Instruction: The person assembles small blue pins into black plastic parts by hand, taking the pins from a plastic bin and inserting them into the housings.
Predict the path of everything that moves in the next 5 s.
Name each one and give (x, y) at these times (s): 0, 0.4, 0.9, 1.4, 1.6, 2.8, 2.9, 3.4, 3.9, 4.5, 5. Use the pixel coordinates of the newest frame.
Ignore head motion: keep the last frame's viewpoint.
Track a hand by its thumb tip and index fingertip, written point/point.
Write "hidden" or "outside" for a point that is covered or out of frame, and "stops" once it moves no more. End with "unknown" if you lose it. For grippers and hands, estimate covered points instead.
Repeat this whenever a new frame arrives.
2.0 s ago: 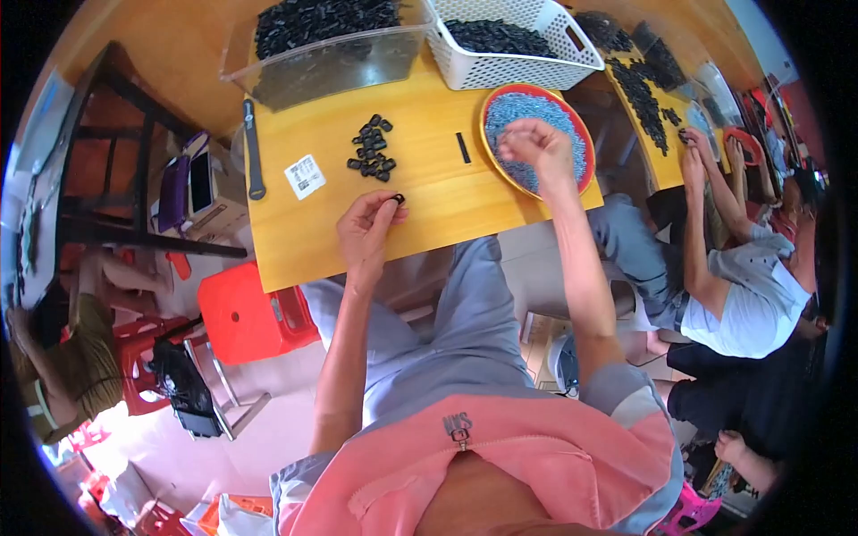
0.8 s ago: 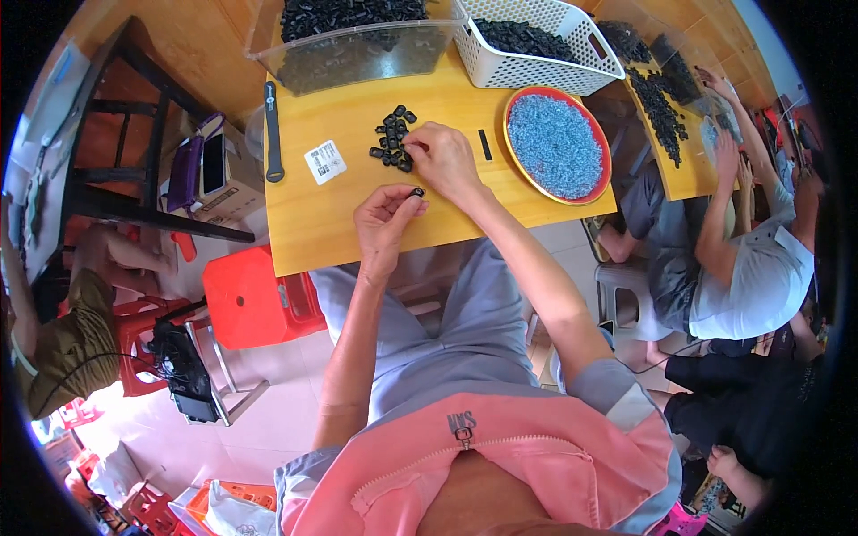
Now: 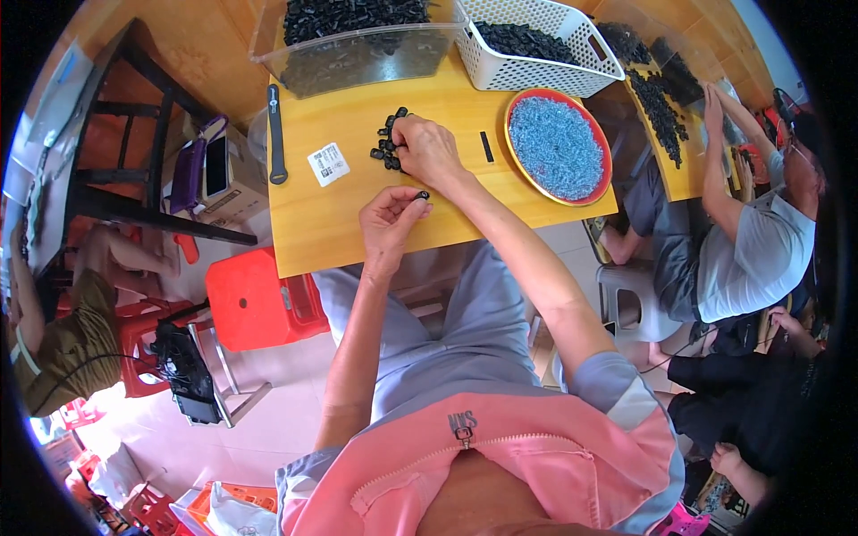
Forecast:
right hand: (405, 146)/(403, 138) (433, 165)/(426, 160) (436, 190)/(430, 182) (434, 191)/(432, 187) (437, 189)/(434, 185) (435, 191)/(436, 191) (435, 191)/(436, 190) (430, 204)/(432, 188) (425, 200)/(429, 186) (537, 48)/(542, 30) (423, 167)/(420, 155)

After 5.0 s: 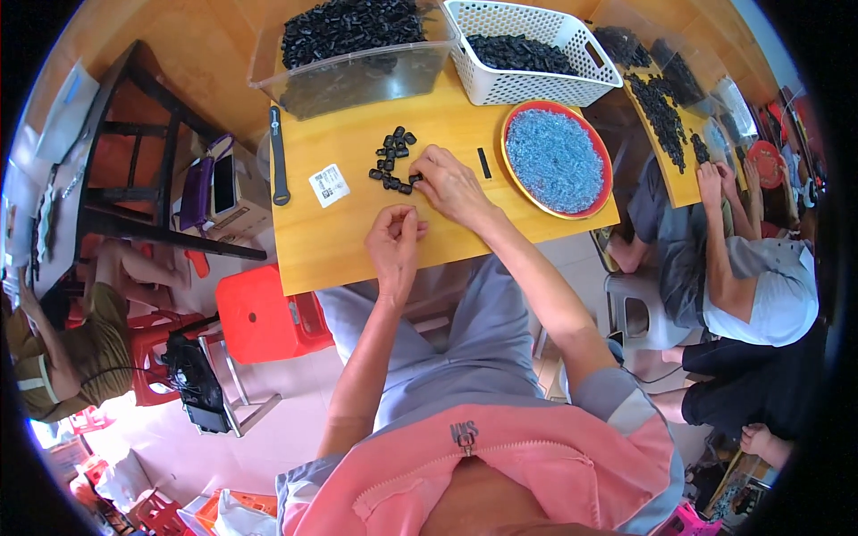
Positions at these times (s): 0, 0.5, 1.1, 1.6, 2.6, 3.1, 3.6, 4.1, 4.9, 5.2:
black plastic housing: (416, 178) (424, 215) (421, 215) (422, 217) (415, 217) (398, 215) (400, 215) (408, 213) (416, 215) (418, 215)
small black plastic plunger: hidden hidden hidden hidden hidden hidden (432, 167) (438, 198) (423, 207) (423, 208)
left hand: (413, 212)/(413, 209) (419, 219)/(416, 203) (414, 217)/(415, 209) (414, 218)/(415, 210) (410, 216)/(412, 208) (390, 216)/(393, 208) (392, 217)/(395, 209) (400, 215)/(403, 206) (409, 216)/(411, 208) (410, 215)/(412, 209)
right hand: (423, 184)/(419, 173) (437, 218)/(431, 207) (548, 166)/(551, 162) (554, 157)/(557, 152) (425, 215)/(424, 208) (408, 190)/(409, 179) (431, 172)/(437, 172) (440, 202)/(438, 195) (429, 211)/(423, 204) (430, 212)/(425, 204)

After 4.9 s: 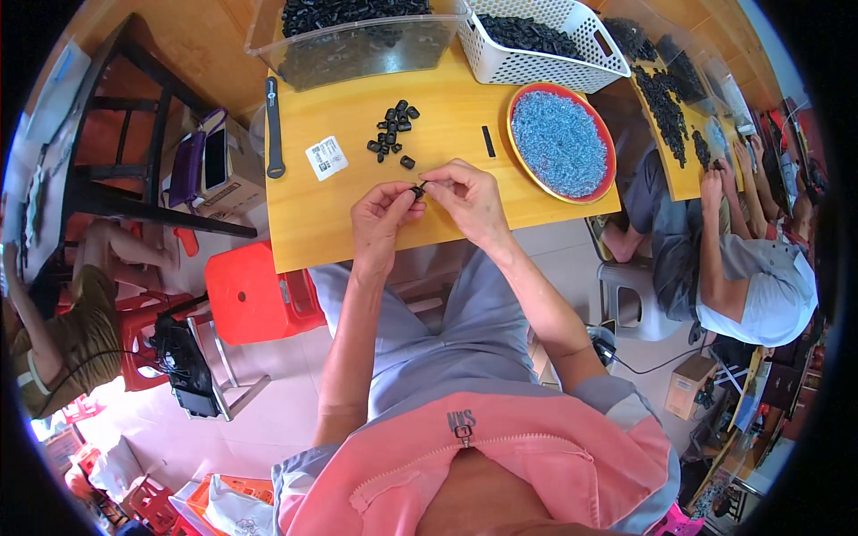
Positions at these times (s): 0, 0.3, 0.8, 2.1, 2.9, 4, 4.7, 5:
black plastic housing: (408, 162) (408, 162) (408, 162) (408, 162) (408, 162) (408, 162) (417, 179) (421, 185)
left hand: (408, 193)/(411, 185) (410, 192)/(412, 186) (412, 196)/(414, 189) (417, 191)/(416, 190) (416, 190)/(417, 188) (410, 176)/(401, 167) (419, 180)/(409, 169) (426, 190)/(418, 178)
right hand: (430, 188)/(424, 180) (431, 189)/(426, 181) (434, 192)/(429, 183) (429, 196)/(428, 180) (428, 197)/(428, 174) (553, 149)/(553, 140) (560, 141)/(559, 140) (463, 175)/(463, 172)

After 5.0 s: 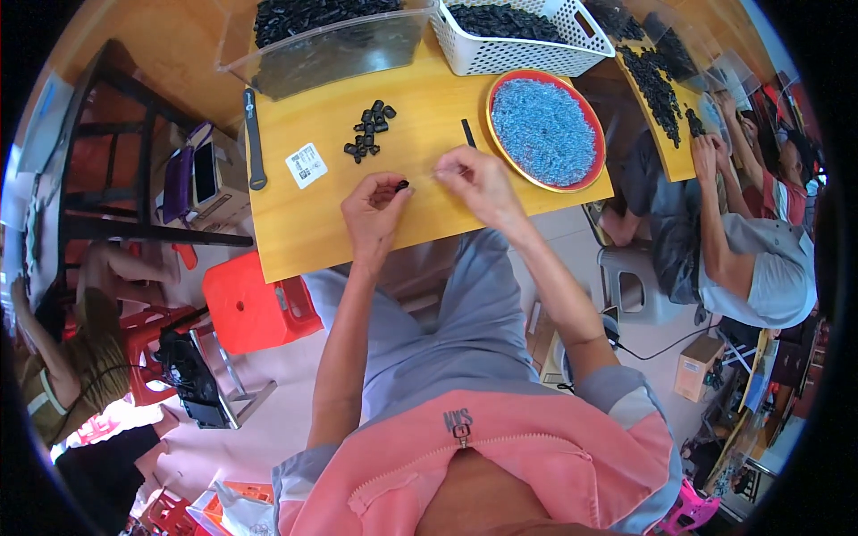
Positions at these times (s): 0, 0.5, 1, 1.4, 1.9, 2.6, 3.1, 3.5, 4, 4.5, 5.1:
small black plastic plunger: (374, 150) (374, 150) (374, 150) (374, 150) (387, 160) (406, 175) (404, 180) hidden hidden hidden hidden
right hand: (443, 172)/(444, 168) (415, 185)/(419, 177) (406, 184)/(414, 181) (384, 157)/(385, 144) (400, 153)/(395, 147) (413, 178)/(407, 168) (414, 181)/(407, 173) (415, 187)/(410, 181) (418, 179)/(413, 177) (418, 178)/(412, 177) (404, 187)/(405, 168)

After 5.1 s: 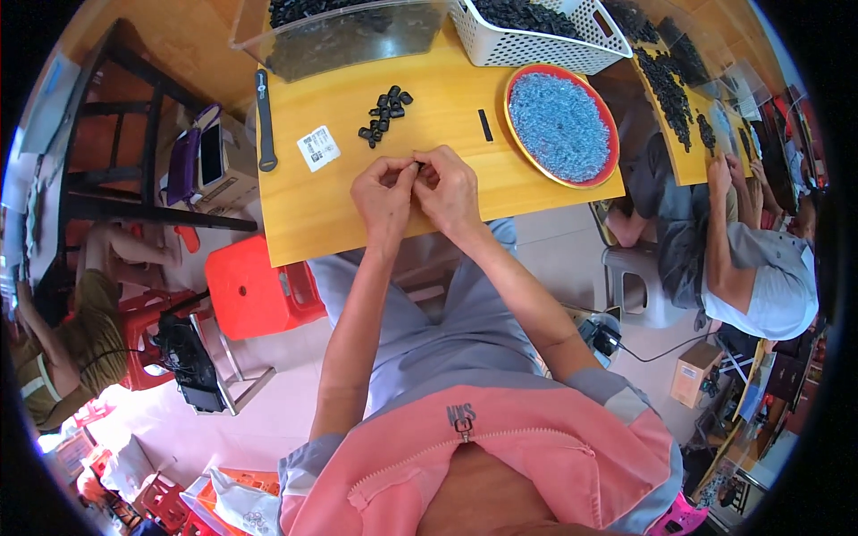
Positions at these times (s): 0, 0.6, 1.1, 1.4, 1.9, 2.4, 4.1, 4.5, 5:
black plastic housing: (365, 133) (365, 133) (365, 133) (365, 133) (361, 133) (347, 142) (420, 176) stops
small bunch of bluish springs: hidden hidden hidden hidden hidden hidden (572, 111) (567, 108) (463, 149)
left hand: (409, 166)/(409, 163) (410, 165)/(411, 163) (406, 169)/(404, 166) (364, 161)/(359, 152) (353, 138)/(360, 123) (346, 149)/(346, 143) (421, 177)/(419, 168) stops
right hand: (415, 175)/(417, 155) (426, 170)/(425, 150) (508, 63)/(511, 43) (463, 154)/(462, 142) (460, 154)/(458, 145) (479, 155)/(478, 150) (568, 115)/(564, 106) (560, 115)/(561, 109) (467, 154)/(465, 142)

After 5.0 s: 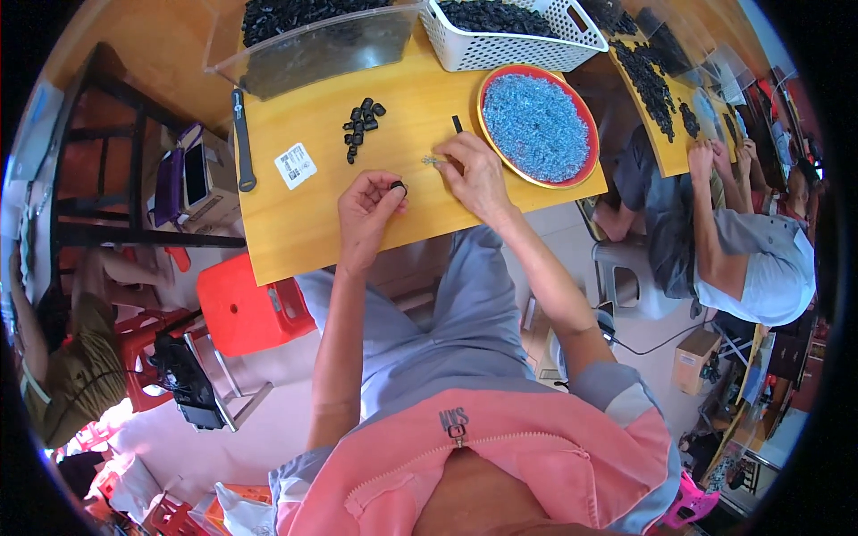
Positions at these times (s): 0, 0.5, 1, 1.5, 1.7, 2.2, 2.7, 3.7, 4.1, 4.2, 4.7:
black plastic housing: (398, 186) (398, 186) (400, 185) (398, 186) (395, 186) (396, 187) (398, 185) (389, 184) (388, 186) (382, 189) (339, 205)
small bunch of bluish springs: (432, 161) (426, 161) (417, 138) (417, 138) (417, 138) (417, 138) (413, 132) hidden hidden hidden hidden
left hand: (399, 188)/(397, 178) (400, 189)/(396, 180) (401, 190)/(397, 181) (399, 190)/(396, 179) (398, 190)/(396, 179) (399, 189)/(395, 179) (398, 189)/(396, 179) (386, 185)/(386, 174) (390, 189)/(386, 181) (380, 191)/(376, 183) (336, 208)/(331, 202)
right hand: (444, 162)/(441, 150) (437, 160)/(437, 151) (447, 167)/(448, 152) (406, 115)/(400, 100) (403, 144)/(398, 118) (451, 132)/(442, 120) (410, 140)/(423, 137) (405, 186)/(405, 178) (403, 182)/(405, 177) (399, 165)/(401, 161) (354, 165)/(355, 153)

